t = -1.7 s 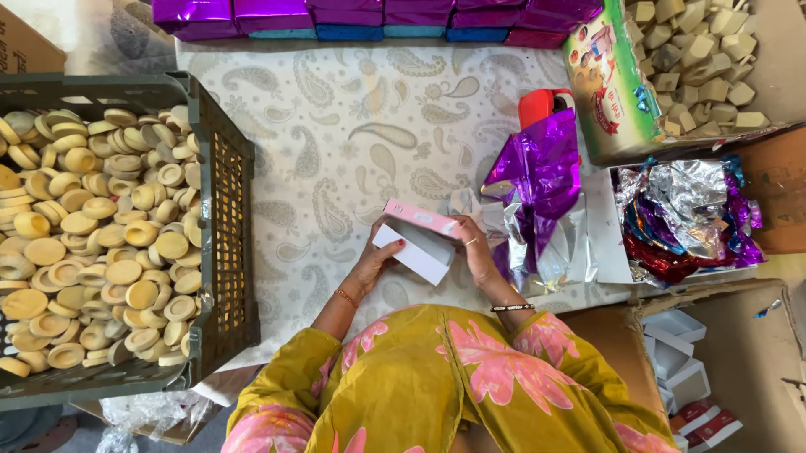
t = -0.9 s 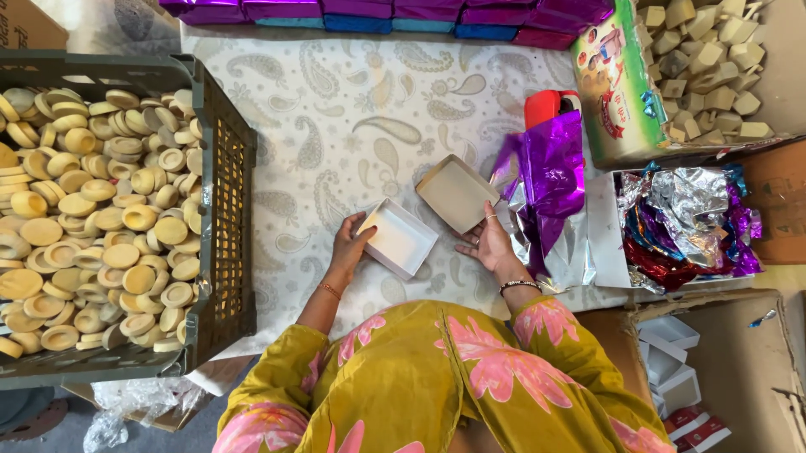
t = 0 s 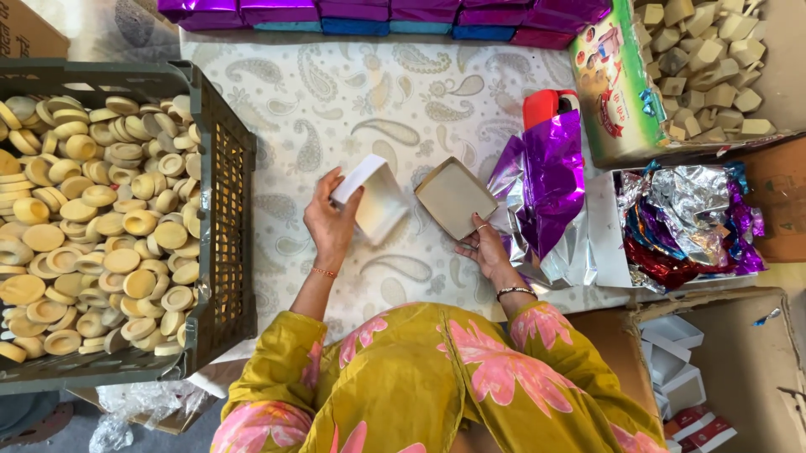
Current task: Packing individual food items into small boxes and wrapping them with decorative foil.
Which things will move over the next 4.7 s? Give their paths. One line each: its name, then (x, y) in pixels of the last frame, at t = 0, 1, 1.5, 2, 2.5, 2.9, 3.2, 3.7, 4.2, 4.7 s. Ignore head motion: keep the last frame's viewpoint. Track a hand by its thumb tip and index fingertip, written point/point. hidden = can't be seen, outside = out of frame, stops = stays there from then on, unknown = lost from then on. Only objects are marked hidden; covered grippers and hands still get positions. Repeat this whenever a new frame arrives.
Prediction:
white box tray: (373, 199) (378, 217) stops
small brownish wooden disc: hidden hidden hidden hidden hidden hidden hidden (144, 231) (391, 212) (391, 201)
large pale wooden disc: hidden hidden hidden (103, 251) (57, 235) (96, 230) (127, 226) (184, 219) hidden hidden
left hand: (365, 195)/(344, 170) (237, 196)/(208, 171) (119, 253)/(77, 227) (129, 265)/(86, 245) (84, 245)/(47, 220) (120, 253)/(106, 262) (143, 279)/(104, 279) (182, 214)/(165, 206) (391, 210)/(387, 203) (403, 196)/(397, 197)

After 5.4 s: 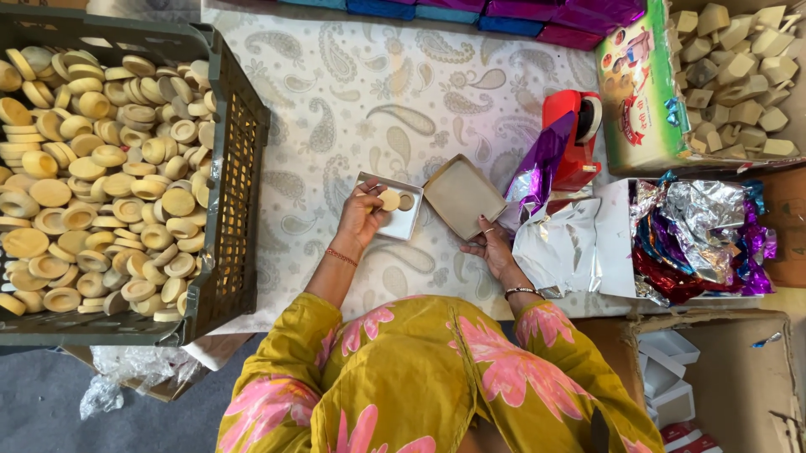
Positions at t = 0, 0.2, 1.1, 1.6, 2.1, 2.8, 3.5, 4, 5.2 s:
large pale wooden disc: hidden (369, 196) hidden hidden (363, 195) (174, 198) hidden hidden hidden
left hand: (379, 200)/(376, 181) (382, 199)/(383, 186) (384, 209)/(379, 189) (391, 206)/(386, 186) (372, 207)/(370, 184) (193, 203)/(177, 176) (164, 232)/(163, 217) (165, 246)/(164, 211) (342, 203)/(336, 187)

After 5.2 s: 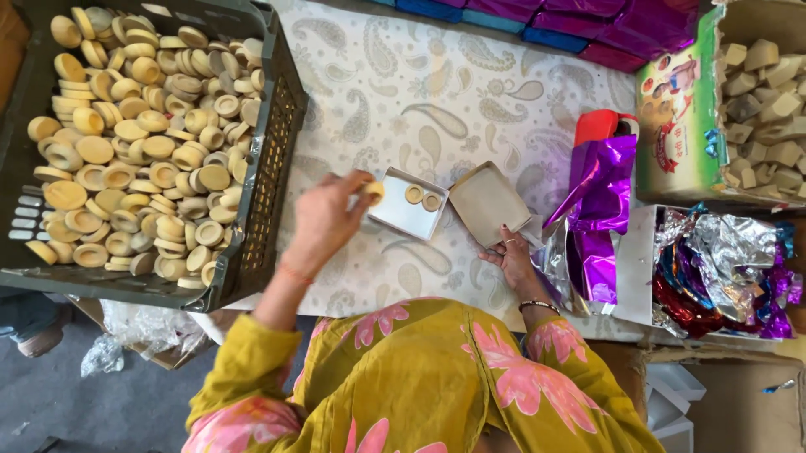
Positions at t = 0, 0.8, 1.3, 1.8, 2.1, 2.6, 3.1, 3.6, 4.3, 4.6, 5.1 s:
white box tray: (408, 205) (408, 205) (407, 207) (410, 198) (409, 199) (420, 203) (428, 202) (414, 196) stops
pink cardboard box lid: (490, 205) (484, 206) (482, 207) (483, 205) (503, 176) (556, 102) stops
small brownish wooden disc: (431, 201) (431, 201) (431, 201) (430, 181) (428, 183) (441, 193) (439, 186) stops
yellow wooden disc: (373, 191) (389, 186) (389, 186) (385, 188) (384, 188) (399, 187) (405, 185) (393, 179) stops
left hand: (374, 195)/(370, 178) (384, 191)/(395, 173) (392, 199)/(391, 174) (391, 210)/(377, 170) (387, 217)/(368, 184) (399, 210)/(388, 180) (428, 198)/(430, 174) (395, 217)/(385, 183) (397, 213)/(390, 186) (396, 208)/(388, 184) (408, 232)/(388, 214)
right hand: (505, 227)/(493, 227) (503, 227)/(493, 225) (502, 228)/(491, 226) (504, 226)/(493, 227) (526, 202)/(505, 206) (494, 208)/(498, 199) (483, 227)/(486, 217) (478, 234)/(485, 221) (477, 241)/(486, 223) (507, 243)/(499, 232) outside

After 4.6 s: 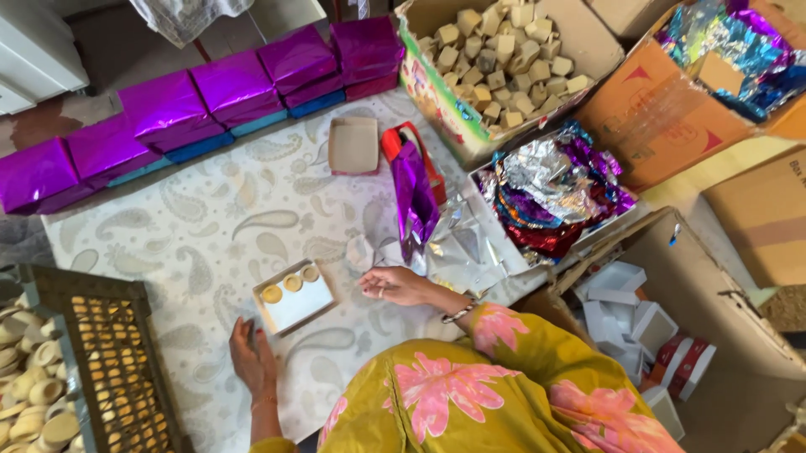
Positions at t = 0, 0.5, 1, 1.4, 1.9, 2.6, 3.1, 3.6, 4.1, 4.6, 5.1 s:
wooden spinning top with stem: hidden hidden hidden hidden hidden hidden (483, 54) (416, 211) (329, 290) (337, 291) (337, 291)
wooden spinning top with stem: hidden hidden hidden hidden hidden hidden (469, 27) (383, 202) (302, 300) (282, 309) (282, 309)
wooden spinning top with stem: hidden hidden hidden hidden hidden hidden (486, 13) (390, 190) (302, 285) (300, 273) (300, 273)
left hand: (264, 329)/(243, 315) (291, 340)/(263, 338) (307, 335)/(278, 335) (306, 335)/(277, 334) (305, 337)/(277, 336) (304, 336)/(276, 336) (303, 339)/(276, 337) (316, 341)/(285, 330) (268, 345)/(259, 342) (280, 331)/(268, 316) (333, 312)/(317, 296)
right hand: (367, 294)/(360, 286) (530, 86)/(521, 88) (458, 81)/(458, 74) (459, 89)/(459, 76) (452, 81)/(460, 78) (454, 94)/(456, 82) (500, 21)/(478, 28) (413, 197)/(391, 190) (320, 302)/(313, 275) (359, 283)/(349, 256) (376, 281)/(365, 267)

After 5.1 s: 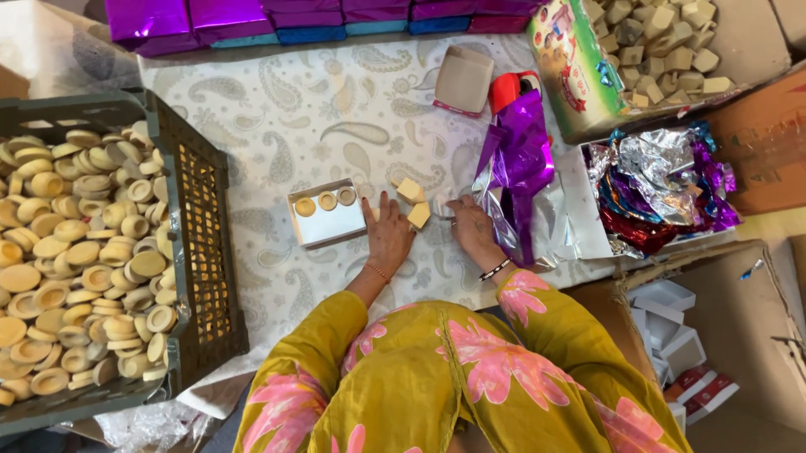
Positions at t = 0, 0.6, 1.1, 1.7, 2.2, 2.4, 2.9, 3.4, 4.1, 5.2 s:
wooden spinning top with stem: (419, 215) (427, 218) (434, 220) (448, 232) (438, 225) (444, 225) (439, 225) (435, 225) (342, 195) (352, 198)
small white wiping cloth: (446, 205) (423, 214) (460, 208) (463, 211) (438, 217) (453, 210) (428, 222) (466, 218) (460, 236) (460, 236)
left hand: (412, 237)/(399, 217) (419, 236)/(420, 233) (414, 221)/(413, 234) (436, 244)/(436, 245) (433, 235)/(432, 249) (434, 235)/(432, 250) (431, 241)/(429, 241) (422, 241)/(422, 239) (345, 209)/(343, 220) (357, 215)/(350, 223)
right hand: (455, 222)/(448, 205) (427, 214)/(431, 220) (466, 212)/(462, 202) (475, 188)/(461, 201) (443, 194)/(439, 210) (463, 179)/(449, 202) (425, 209)/(431, 211) (471, 195)/(461, 194) (462, 211)/(454, 219) (461, 209)/(452, 225)

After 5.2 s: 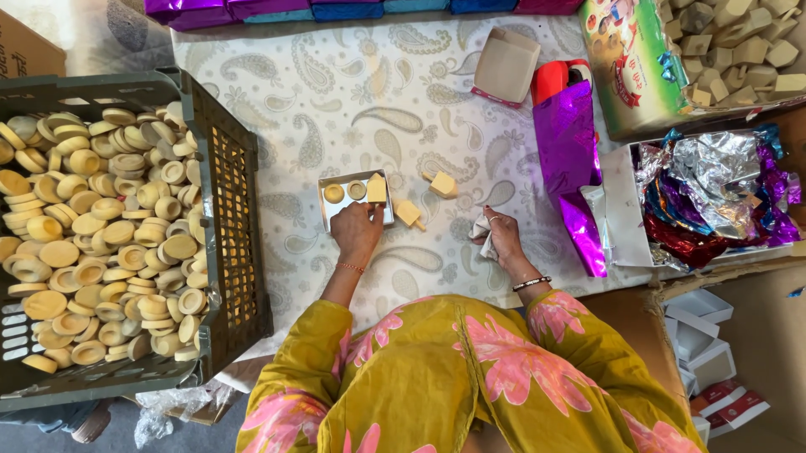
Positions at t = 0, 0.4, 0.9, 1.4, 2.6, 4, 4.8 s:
wooden spinning top with stem: (407, 213) (407, 213) (407, 213) (407, 213) (447, 234) (455, 226) hidden
small white wiping cloth: (484, 234) (484, 233) (482, 233) (482, 231) (456, 225) (457, 238) (446, 230)
left hand: (381, 208)/(373, 215) (404, 219)/(411, 203) (432, 260)/(433, 257) (435, 246)/(428, 224) (441, 246)/(438, 246) (441, 232)/(445, 246) (446, 246)/(445, 251)
right hand: (487, 207)/(477, 223) (487, 206)/(478, 223) (486, 207)/(476, 225) (484, 207)/(476, 225) (444, 223)/(443, 215) (474, 197)/(449, 211) (437, 219)/(445, 217)

